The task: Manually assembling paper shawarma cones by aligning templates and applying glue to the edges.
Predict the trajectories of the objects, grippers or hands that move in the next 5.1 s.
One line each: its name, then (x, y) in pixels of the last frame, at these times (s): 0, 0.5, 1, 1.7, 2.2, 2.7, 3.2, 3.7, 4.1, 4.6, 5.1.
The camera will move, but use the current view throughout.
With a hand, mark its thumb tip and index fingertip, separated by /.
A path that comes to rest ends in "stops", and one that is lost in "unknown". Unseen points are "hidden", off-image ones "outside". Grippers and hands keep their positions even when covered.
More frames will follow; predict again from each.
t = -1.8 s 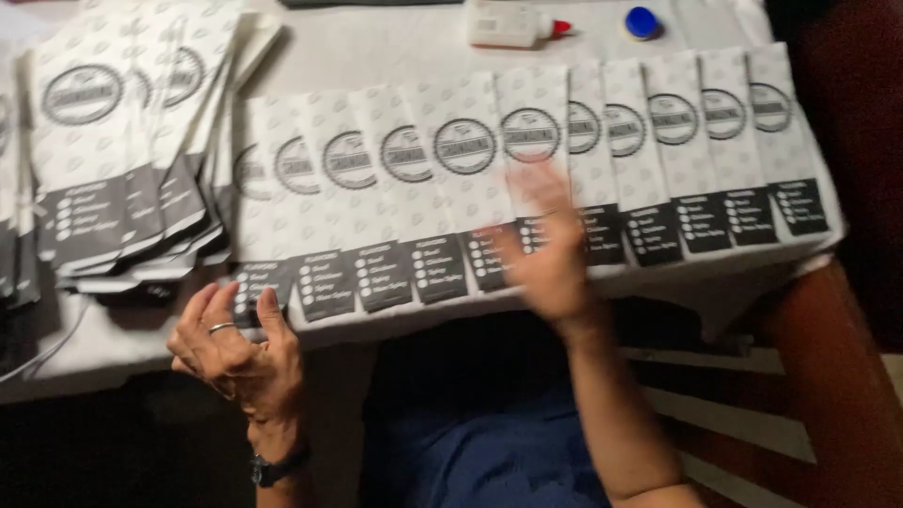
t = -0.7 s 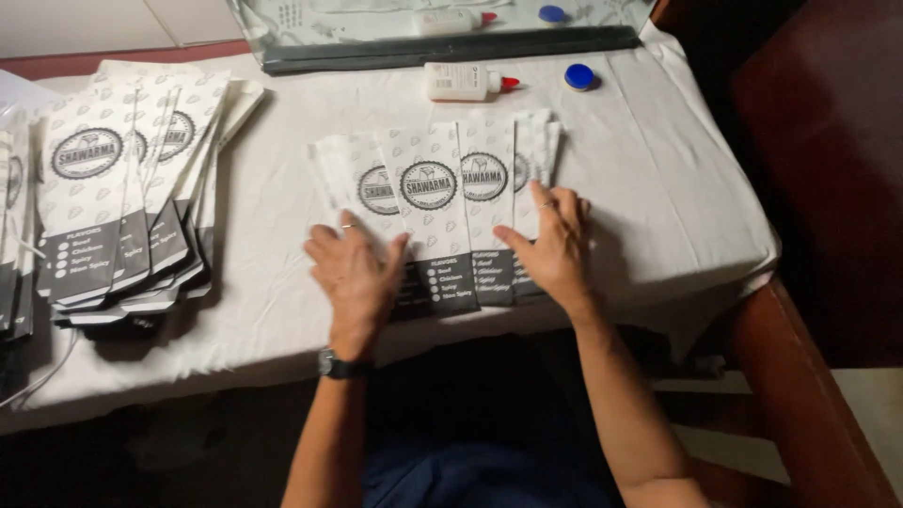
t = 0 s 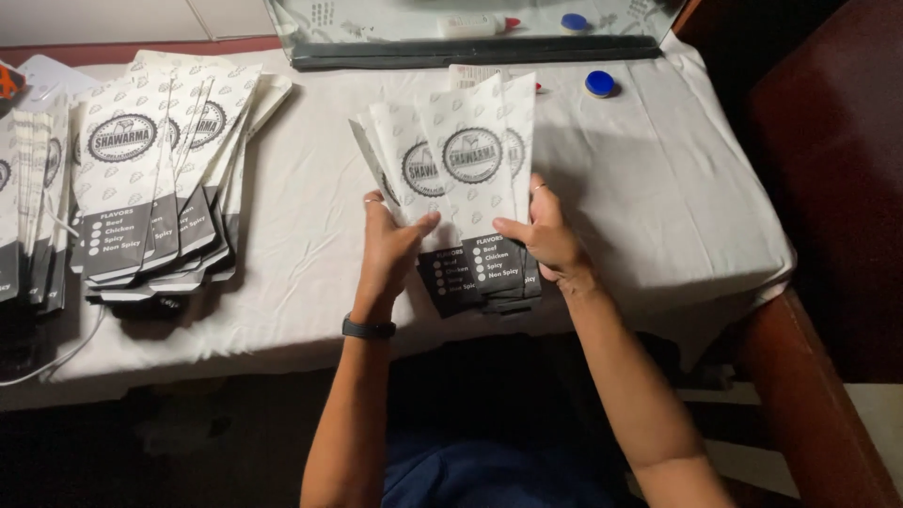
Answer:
bunch of paper shawarma cones: (466, 195) (460, 182) (439, 173) (486, 218) (492, 224) (488, 220) (489, 217) (487, 216) (484, 214) (486, 214) (482, 220)
left hand: (441, 210)/(399, 192) (447, 171)/(425, 183) (440, 148)/(437, 161) (443, 227)/(403, 164) (448, 232)/(411, 177) (434, 228)/(412, 181) (433, 226)/(413, 184) (433, 229)/(414, 194) (438, 230)/(412, 193) (440, 230)/(411, 187) (436, 236)/(402, 185)
right hand: (485, 226)/(498, 176) (465, 221)/(484, 158) (477, 215)/(447, 106) (569, 251)/(607, 177) (616, 225)/(604, 205) (602, 215)/(602, 201) (607, 216)/(606, 212) (611, 235)/(606, 225) (609, 225)/(609, 214) (590, 254)/(612, 189) (602, 218)/(599, 212)

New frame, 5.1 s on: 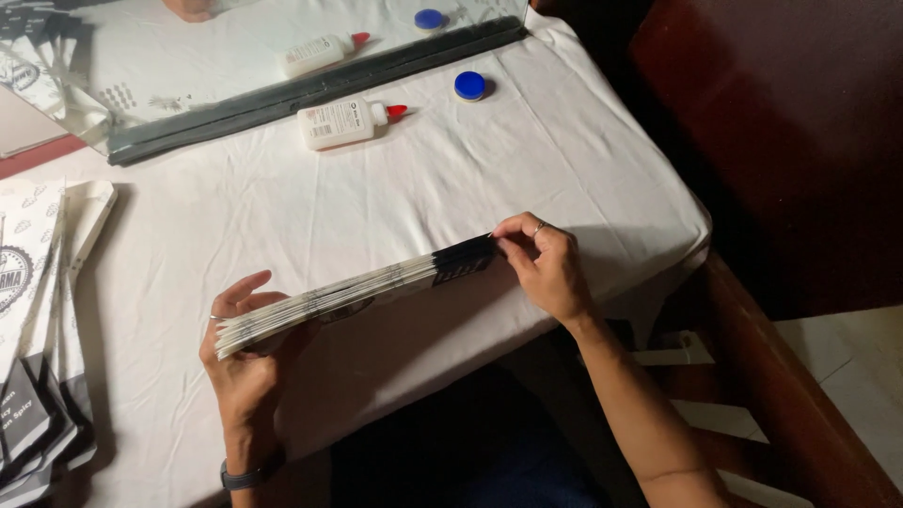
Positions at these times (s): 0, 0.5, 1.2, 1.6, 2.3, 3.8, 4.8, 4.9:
bunch of paper shawarma cones: (358, 292) (357, 286) (358, 291) (359, 290) (361, 292) (359, 291) (402, 400) (386, 490)
left hand: (314, 323)/(257, 278) (315, 318)/(259, 278) (304, 318)/(266, 278) (311, 320)/(270, 279) (312, 319)/(265, 280) (308, 322)/(262, 280) (299, 431)/(193, 374) outside/(184, 452)
right hand: (498, 239)/(492, 236) (502, 225)/(494, 224) (499, 237)/(494, 234) (498, 239)/(492, 238) (504, 244)/(504, 221) (503, 262)/(481, 213) (534, 325)/(541, 270) (536, 393)/(553, 302)

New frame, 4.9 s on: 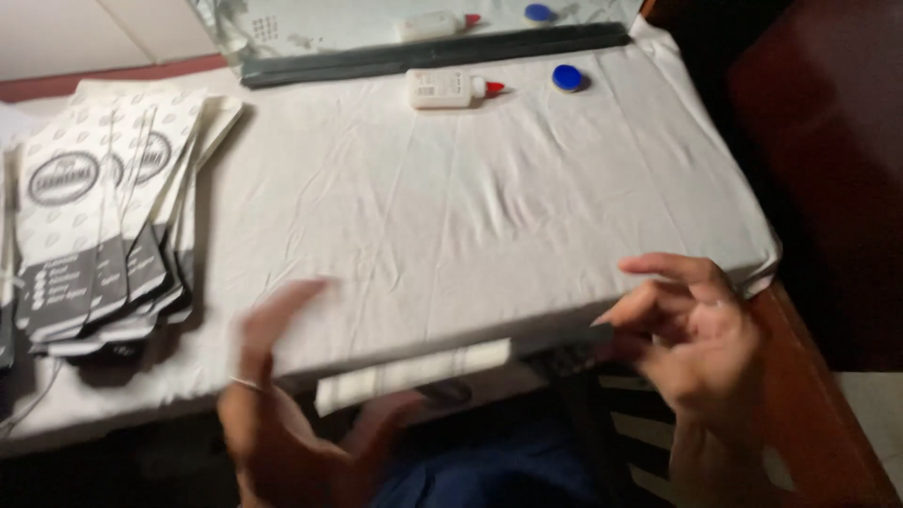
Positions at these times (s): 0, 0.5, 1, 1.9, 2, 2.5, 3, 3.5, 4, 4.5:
bunch of paper shawarma cones: (463, 370) outside (471, 494) (458, 417) (446, 419) (510, 383) outside outside outside hidden
white and black paper shawarma cone: hidden hidden hidden hidden hidden hidden hidden hidden (248, 222) (447, 220)
white and black paper shawarma cone: hidden hidden hidden hidden hidden hidden hidden hidden (149, 212) (253, 229)
left hand: (418, 386)/(313, 293) outside (433, 501)/outside (447, 424)/(450, 415) (425, 421)/(434, 421) (404, 425)/(445, 359) outside (88, 210)/(69, 221) (298, 244)/(244, 215) (389, 271)/(381, 232)
right hand: (592, 344)/(626, 265) outside (518, 481)/(501, 455) (471, 430)/(462, 421) (494, 409)/(489, 415) (503, 378)/(491, 389) (527, 239)/(526, 220) (525, 241)/(523, 227) (508, 252)/(503, 232) (440, 309)/(431, 284)

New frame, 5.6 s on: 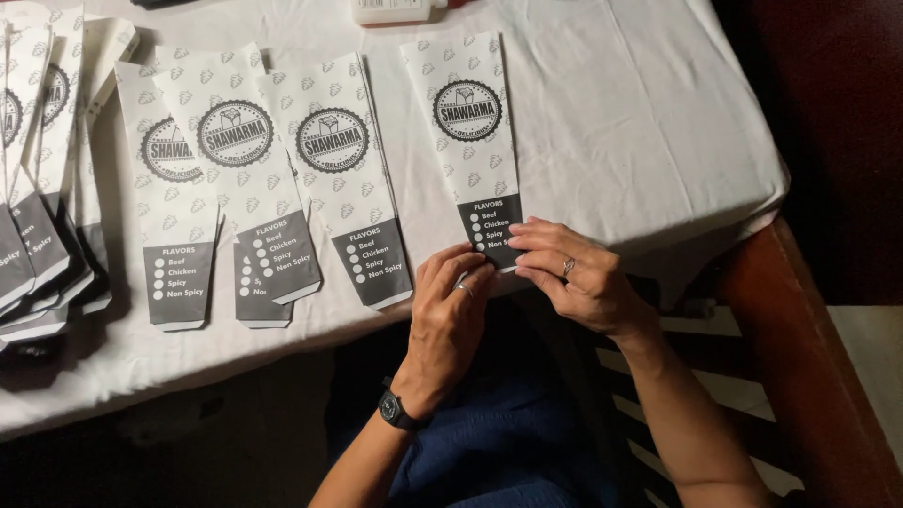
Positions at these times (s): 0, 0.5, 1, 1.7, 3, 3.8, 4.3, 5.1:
white and black paper shawarma cone: (474, 148) (473, 148) (493, 143) (701, 90) (713, 93) stops
white and black paper shawarma cone: (344, 181) (344, 181) (350, 179) (449, 146) (486, 148) (586, 120) (660, 103) (658, 104)
white and black paper shawarma cone: hidden hidden hidden (383, 157) (347, 184) (347, 184) (347, 184) (403, 176)
left hand: (496, 272)/(493, 269) (488, 258)/(485, 262) (447, 273)/(463, 258) (480, 248)/(481, 223) (511, 258)/(506, 260) (607, 238)/(618, 196) (675, 226)/(687, 180) (467, 298)/(456, 281)
right hand: (509, 266)/(512, 264) (519, 259)/(522, 251) (530, 246)/(519, 231) (731, 186)/(722, 167) (528, 255)/(536, 254) (744, 190)/(748, 169) (740, 189)/(752, 169) (576, 256)/(576, 259)

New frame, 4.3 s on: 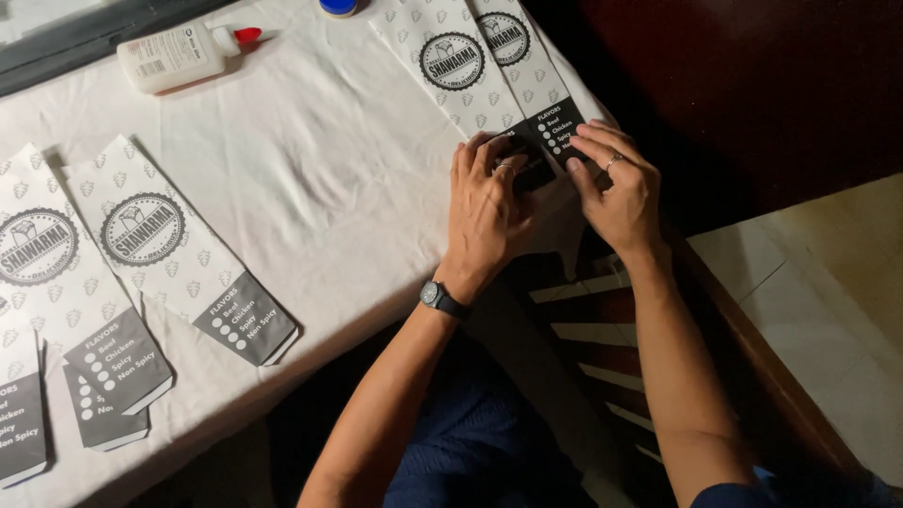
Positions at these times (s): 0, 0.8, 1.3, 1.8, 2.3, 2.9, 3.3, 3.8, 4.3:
white and black paper shawarma cone: (176, 262) (232, 238) (256, 223) (258, 221) (342, 171) (421, 121) stops
white and black paper shawarma cone: (65, 282) (65, 282) (65, 282) (65, 282) (65, 282) (65, 282) (58, 287) (244, 220) (237, 227)
left hand: (531, 206)/(525, 160) (324, 346)/(304, 334) (319, 338)/(318, 329) (307, 328)/(309, 321) (402, 286)/(399, 250) (485, 240)/(472, 198) (145, 399)/(122, 336) (322, 329)/(308, 325) (308, 338)/(308, 331)
right hand: (568, 157)/(570, 136) (405, 276)/(406, 278) (335, 329)/(333, 322) (340, 312)/(346, 306) (521, 188)/(511, 175) (512, 186)/(520, 172) (498, 195)/(500, 191) (326, 330)/(308, 311) (324, 328)/(323, 323)

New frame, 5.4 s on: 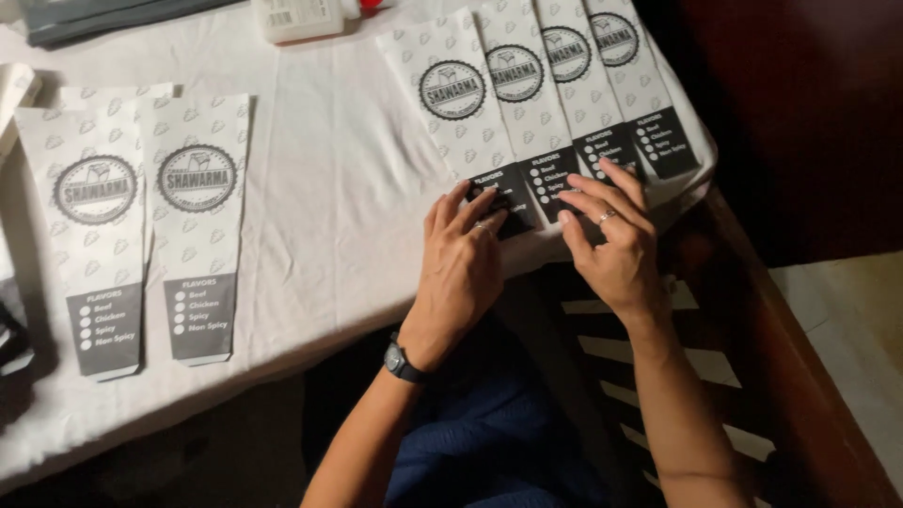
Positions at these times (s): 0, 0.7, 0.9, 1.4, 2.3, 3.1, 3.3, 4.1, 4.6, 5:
white and black paper shawarma cone: (199, 223) (302, 195) (316, 189) (336, 187) (373, 166) (402, 155) (394, 155) stops
white and black paper shawarma cone: (102, 237) (102, 237) (102, 237) (102, 237) (102, 237) (102, 237) (102, 237) (312, 194) (316, 191) (321, 191)
left hand: (493, 236)/(506, 216) (395, 295)/(357, 253) (404, 310)/(363, 257) (374, 307)/(373, 297) (411, 279)/(413, 251) (451, 264)/(448, 239) (334, 277)/(321, 245) (329, 296)/(322, 261) (348, 314)/(343, 299) (350, 310)/(348, 305)
right hand: (562, 209)/(561, 191) (435, 268)/(423, 251) (393, 298)/(376, 279) (392, 303)/(390, 299) (495, 229)/(486, 213) (536, 212)/(532, 194) (545, 211)/(534, 198) (358, 322)/(345, 308) (358, 317)/(357, 294) (358, 304)/(365, 301)

